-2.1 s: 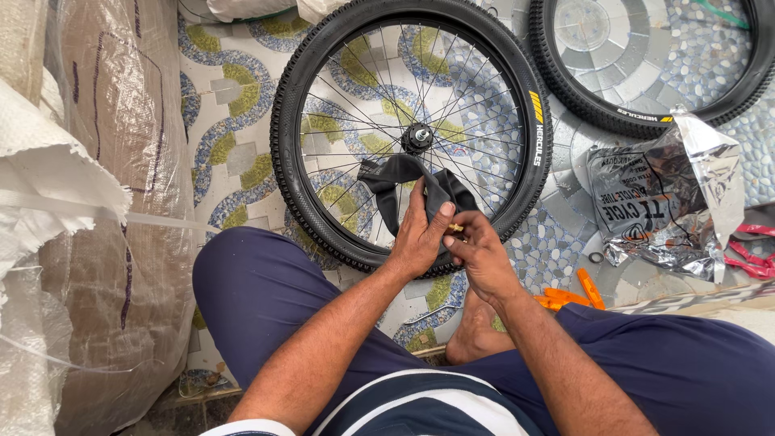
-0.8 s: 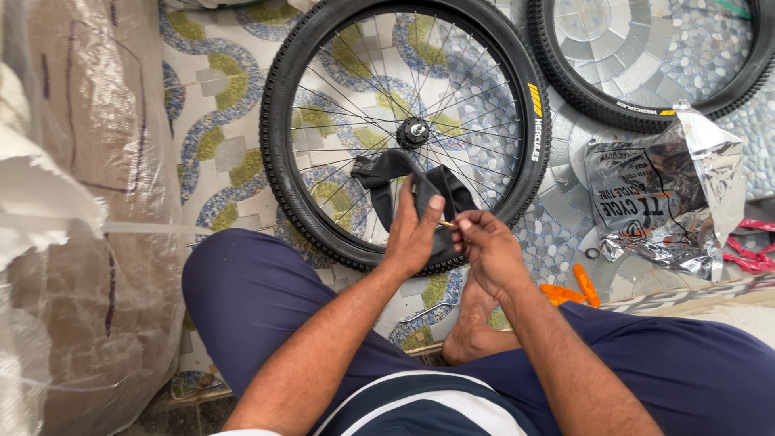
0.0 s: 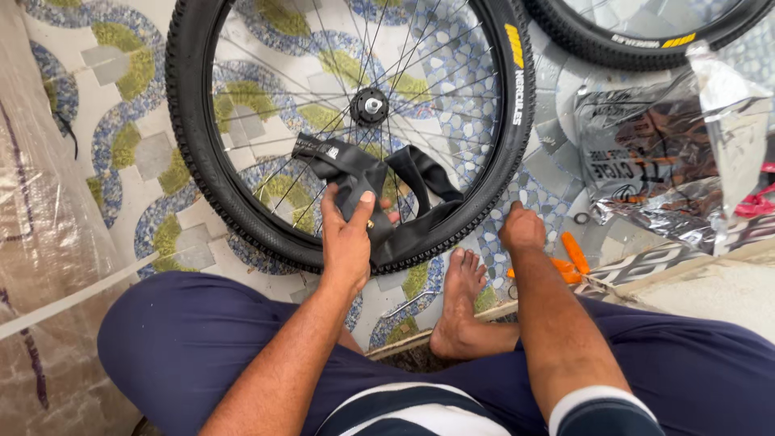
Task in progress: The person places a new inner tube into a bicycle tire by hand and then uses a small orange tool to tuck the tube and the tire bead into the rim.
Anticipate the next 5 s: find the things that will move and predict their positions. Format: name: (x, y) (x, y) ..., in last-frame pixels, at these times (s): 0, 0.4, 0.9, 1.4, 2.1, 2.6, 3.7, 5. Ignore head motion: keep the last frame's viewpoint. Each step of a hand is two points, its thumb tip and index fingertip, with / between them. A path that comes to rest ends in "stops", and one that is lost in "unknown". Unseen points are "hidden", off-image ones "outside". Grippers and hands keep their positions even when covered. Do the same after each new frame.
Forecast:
bicycle wheel with black tire: (367, 107) (367, 107) (367, 107) (367, 107) (367, 107) (306, 128) (335, 125) (324, 126)
black inner tube: (369, 188) (390, 209) (377, 222) (345, 30) (318, 100) (327, 100) (352, 105) (307, 109)
left hand: (366, 196)/(340, 182) (371, 193)/(361, 167) (204, 125)/(175, 123) unknown
right hand: (515, 220)/(519, 213) (503, 165)/(504, 160) (502, 293)/(491, 253) (496, 136)/(466, 125) (453, 203)/(435, 199) (457, 190)/(451, 162) (454, 186)/(451, 178) (442, 224)/(433, 224)

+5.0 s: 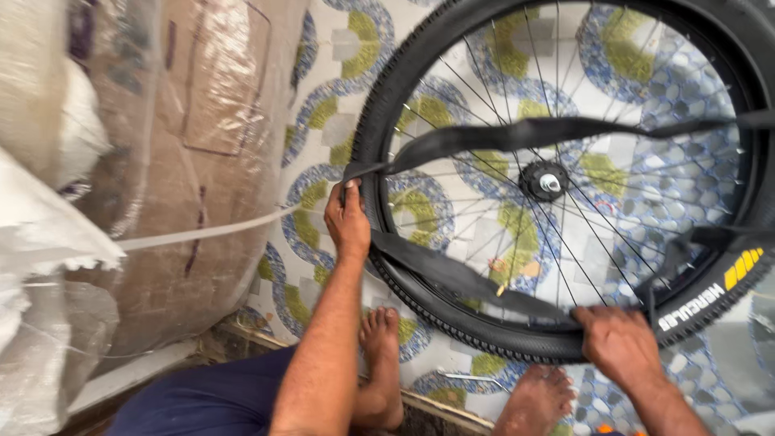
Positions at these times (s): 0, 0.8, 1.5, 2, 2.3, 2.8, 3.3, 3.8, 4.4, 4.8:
bicycle wheel with black tire: (544, 182) (534, 191) (521, 198) (530, 195) (530, 195) (537, 192) stops
black inner tube: (527, 133) (558, 138) (552, 149) (601, 159) (592, 164) (604, 169) (601, 170) (611, 178) (628, 190) (630, 194)
left hand: (348, 184)/(355, 184) (364, 183)/(370, 190) (374, 169)/(363, 189) (473, 299)/(462, 278) (502, 362)/(513, 338) (494, 368)/(511, 330) (487, 354)/(492, 348) (492, 363)/(501, 355) (517, 351)/(515, 329) (509, 346)/(518, 335)
right hand: (593, 329)/(581, 319) (648, 328)/(630, 307) (650, 332)/(626, 311) (567, 326)/(561, 286) (567, 320)/(545, 295) (558, 342)/(538, 328) (553, 351)/(537, 339) (533, 392)/(524, 355) (520, 380)/(530, 365) (535, 379)/(535, 369)

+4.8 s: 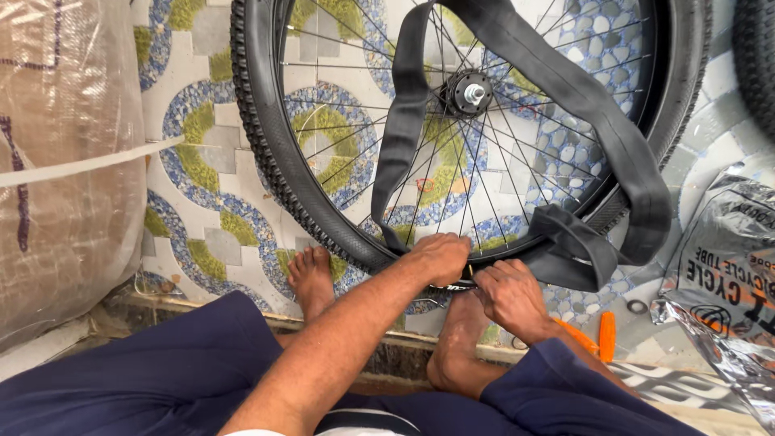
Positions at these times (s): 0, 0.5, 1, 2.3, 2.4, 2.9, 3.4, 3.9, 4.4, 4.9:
bicycle wheel with black tire: (467, 93) (473, 92) (471, 91) (474, 91) (473, 81) (480, 74) (476, 81) (449, 33) (478, 56) (477, 59)
black inner tube: (563, 82) (572, 89) (571, 91) (580, 101) (586, 94) (611, 133) (566, 108) (569, 94) (579, 102) (580, 101)
left hand: (451, 264)/(458, 252) (450, 265)/(459, 244) (449, 264)/(458, 239) (459, 282)/(447, 248) (458, 292)/(451, 247) (433, 281)/(428, 245) (236, 241)/(221, 189) (302, 176)/(293, 158) (316, 182)/(314, 169) (316, 184)/(315, 172)
right hand: (478, 292)/(478, 282) (480, 284)/(474, 272) (475, 282)/(473, 271) (471, 295)/(486, 269) (481, 290)/(497, 276) (563, 289)/(570, 286) (584, 297)/(590, 294) (511, 216)/(510, 205) (429, 210)/(427, 204) (431, 212)/(435, 202)

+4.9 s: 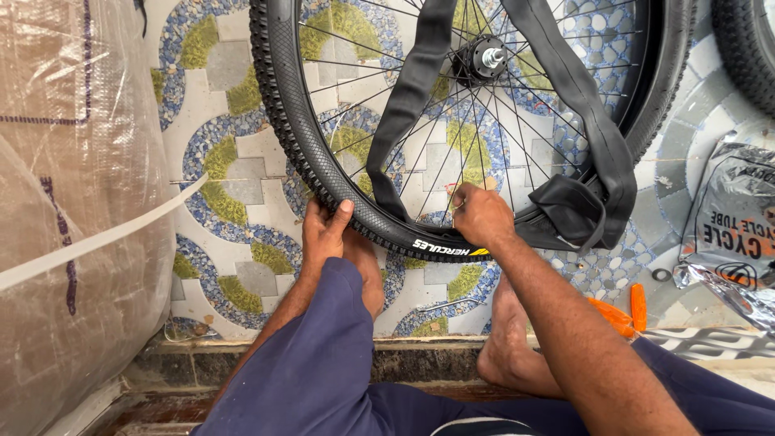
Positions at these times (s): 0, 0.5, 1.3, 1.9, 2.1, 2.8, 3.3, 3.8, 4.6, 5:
black inner tube: (575, 87) (575, 89) (574, 86) (579, 87) (581, 88) (581, 87) (576, 88) (573, 88) (553, 69) (557, 78)
right hand: (458, 213)/(459, 202) (450, 222)/(463, 216) (465, 222)/(470, 214) (455, 217)/(455, 199) (454, 221)/(454, 204) (454, 209)/(457, 203) (452, 208)/(453, 196) (452, 205)/(452, 196) (449, 203)/(445, 193) (449, 203)/(448, 190)

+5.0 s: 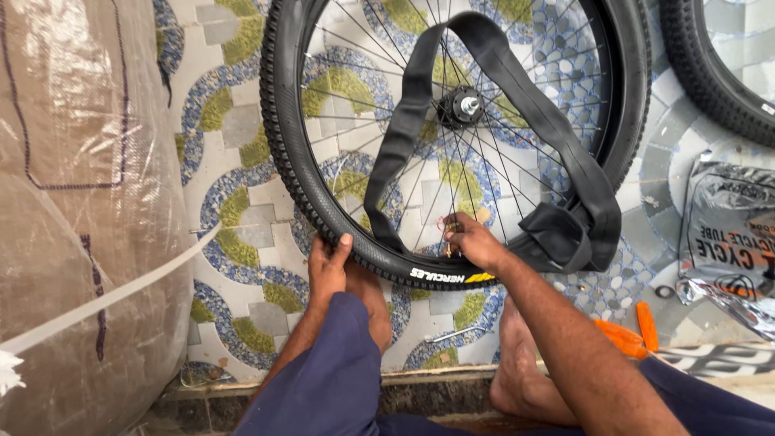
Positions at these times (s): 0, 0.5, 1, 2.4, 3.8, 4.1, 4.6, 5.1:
black inner tube: (539, 115) (539, 120) (545, 122) (546, 130) (524, 121) stops
small metal valve nut: (449, 248) (448, 253) (448, 253) hidden hidden (401, 240) stops
left hand: (346, 237)/(340, 228) (347, 239)/(342, 230) (347, 237)/(342, 229) (343, 234)/(338, 228) (362, 233)/(344, 224) stops
right hand: (448, 234)/(447, 222) (446, 254)/(445, 225) (447, 252)/(444, 226) (440, 255)/(442, 221) (450, 230)/(436, 217) (402, 231)/(406, 230) stops

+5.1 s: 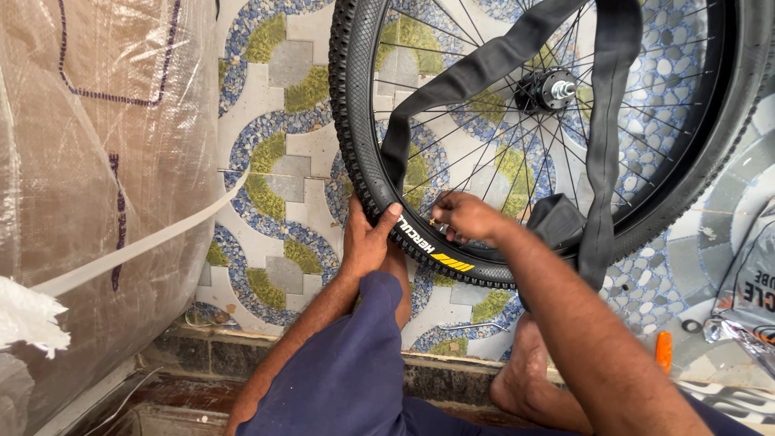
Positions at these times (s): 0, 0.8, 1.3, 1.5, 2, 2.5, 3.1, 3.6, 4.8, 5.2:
bicycle wheel with black tire: (549, 91) (547, 90) (545, 91) (545, 93) (545, 82) (532, 104) (537, 88) (539, 84) (545, 84) (535, 91)
black inner tube: (605, 121) (603, 128) (602, 126) (602, 130) (596, 131) (585, 135) (580, 55) (592, 51) (605, 135) (669, 212)
left hand: (395, 209)/(374, 188) (394, 210)/(373, 186) (394, 208)/(373, 187) (396, 208)/(373, 187) (378, 183)/(345, 157) (434, 279)/(460, 243) (430, 255)/(442, 252) (420, 245)/(425, 242) (404, 234)/(421, 211) (421, 266)/(435, 237)
right hand: (431, 210)/(435, 213) (430, 210)/(430, 210) (428, 207)/(434, 208) (428, 213)/(431, 214) (459, 198)/(471, 178) (632, 238)/(644, 216) (501, 248)/(490, 223) (497, 264)/(483, 256) (571, 221)/(597, 177) (714, 175)/(711, 159)

